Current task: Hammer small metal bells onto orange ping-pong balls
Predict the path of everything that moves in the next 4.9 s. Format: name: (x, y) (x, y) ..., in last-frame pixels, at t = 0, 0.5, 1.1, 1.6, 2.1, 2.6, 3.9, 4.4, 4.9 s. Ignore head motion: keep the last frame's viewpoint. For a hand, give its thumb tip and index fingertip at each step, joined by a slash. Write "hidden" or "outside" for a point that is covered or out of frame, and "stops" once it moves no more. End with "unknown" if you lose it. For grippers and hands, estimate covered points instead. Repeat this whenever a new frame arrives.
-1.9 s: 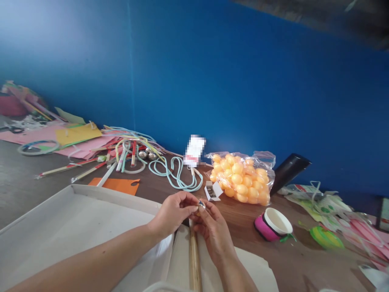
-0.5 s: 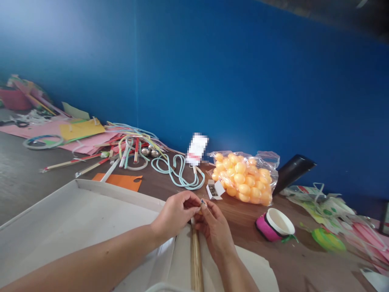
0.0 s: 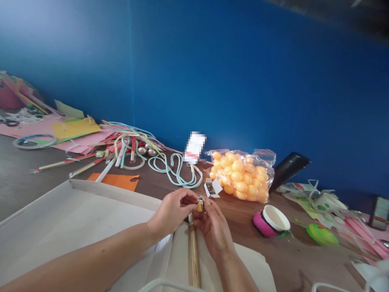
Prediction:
right hand: (206, 201)/(201, 199) (206, 202)/(203, 197) (206, 203)/(204, 197) (207, 203)/(205, 197) (206, 203)/(205, 197) (206, 204)/(206, 196) (207, 204)/(208, 196) stops

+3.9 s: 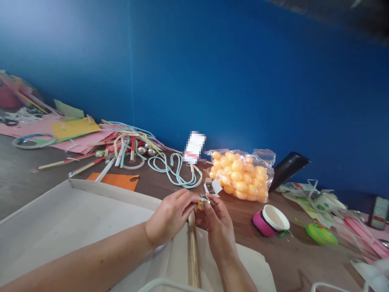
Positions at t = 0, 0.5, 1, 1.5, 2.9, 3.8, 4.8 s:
left hand: (195, 204)/(202, 203) (195, 206)/(202, 202) (196, 207)/(203, 202) (196, 207)/(203, 202) (196, 206)/(202, 204) (196, 211)/(203, 206) (201, 223)/(195, 224)
right hand: (207, 203)/(208, 196) (210, 205)/(210, 195) (209, 205)/(210, 195) (209, 204)/(211, 196) (208, 205)/(209, 196) (207, 205)/(205, 198) (215, 200)/(214, 195)

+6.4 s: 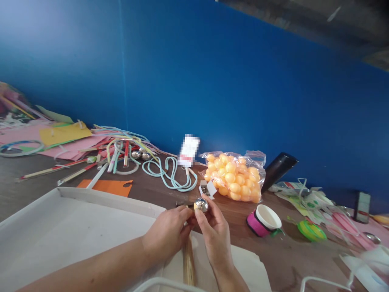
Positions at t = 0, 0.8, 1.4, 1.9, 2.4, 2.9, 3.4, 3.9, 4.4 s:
orange ping-pong ball with shiny metal pieces: (201, 206) (200, 205) (195, 208) (179, 187) (178, 186) (181, 189) stops
small wooden-handled hammer: (188, 249) (188, 249) (188, 249) (186, 237) (202, 221) (198, 220) (201, 219) (200, 218) (197, 219)
left hand: (189, 223)/(192, 225) (189, 212)/(193, 211) (193, 199)/(196, 207) (178, 183)/(179, 184) (175, 182)/(178, 183) (182, 186)/(178, 187) (181, 186)/(178, 189) (182, 186)/(179, 185) (182, 186)/(182, 187)
right hand: (200, 210)/(204, 196) (199, 211)/(204, 196) (194, 213)/(199, 200) (188, 232)/(190, 215) (199, 215)/(197, 220) (197, 216)/(193, 208) (198, 214)/(194, 213) stops

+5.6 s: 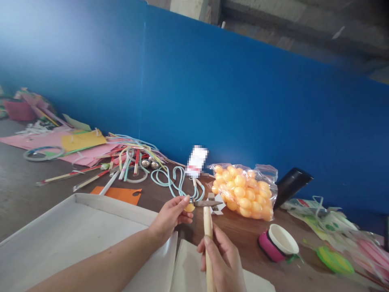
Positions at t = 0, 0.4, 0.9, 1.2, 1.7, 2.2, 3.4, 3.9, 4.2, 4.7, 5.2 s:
orange ping-pong ball with shiny metal pieces: (189, 204) (189, 205) (189, 206) (189, 206) (189, 206) (189, 206) (188, 202) (201, 224) (202, 228) stops
small wooden-handled hammer: (208, 239) (208, 239) (207, 240) (209, 239) (208, 240) (207, 239) (192, 251) (194, 256) stops
left hand: (189, 197)/(192, 202) (191, 198)/(191, 202) (192, 198)/(190, 202) (192, 199)/(189, 203) (192, 198)/(189, 202) (192, 198)/(189, 202) (185, 195)/(191, 199) (202, 215)/(203, 219) (205, 219)/(204, 220) stops
right hand: (206, 234)/(202, 227) (207, 232)/(201, 226) (206, 231)/(201, 228) (206, 231)/(201, 237) (206, 231)/(201, 240) (205, 232)/(199, 240) (196, 237)/(192, 229) (210, 226)/(210, 209) (207, 227)/(202, 213) stops

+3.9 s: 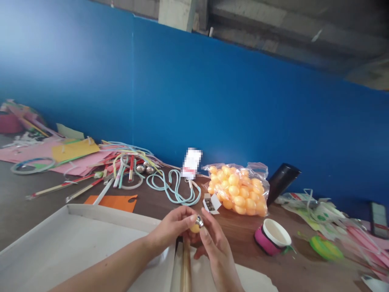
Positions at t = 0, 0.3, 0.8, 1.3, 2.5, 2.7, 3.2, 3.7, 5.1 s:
orange ping-pong ball with shiny metal pieces: (196, 224) (197, 228) (198, 228) (197, 228) (231, 216) (231, 216) (216, 219) (215, 217) (208, 218)
right hand: (204, 226)/(204, 209) (202, 226)/(198, 214) (204, 227)/(198, 215) (204, 225)/(198, 215) (236, 216)/(233, 211) (236, 216)/(233, 211) (221, 217)/(219, 210) (220, 215)/(216, 210) (213, 220)/(212, 207)

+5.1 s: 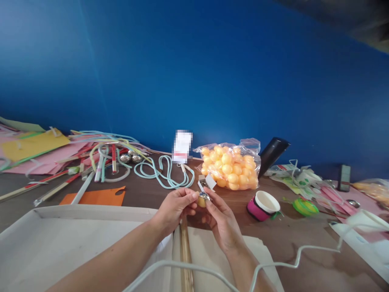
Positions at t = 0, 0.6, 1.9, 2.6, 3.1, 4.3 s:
left hand: (198, 194)/(195, 200) (199, 197)/(200, 198) (199, 198)/(200, 199) (198, 198)/(197, 200) (198, 201)/(196, 202) (199, 202)/(197, 203)

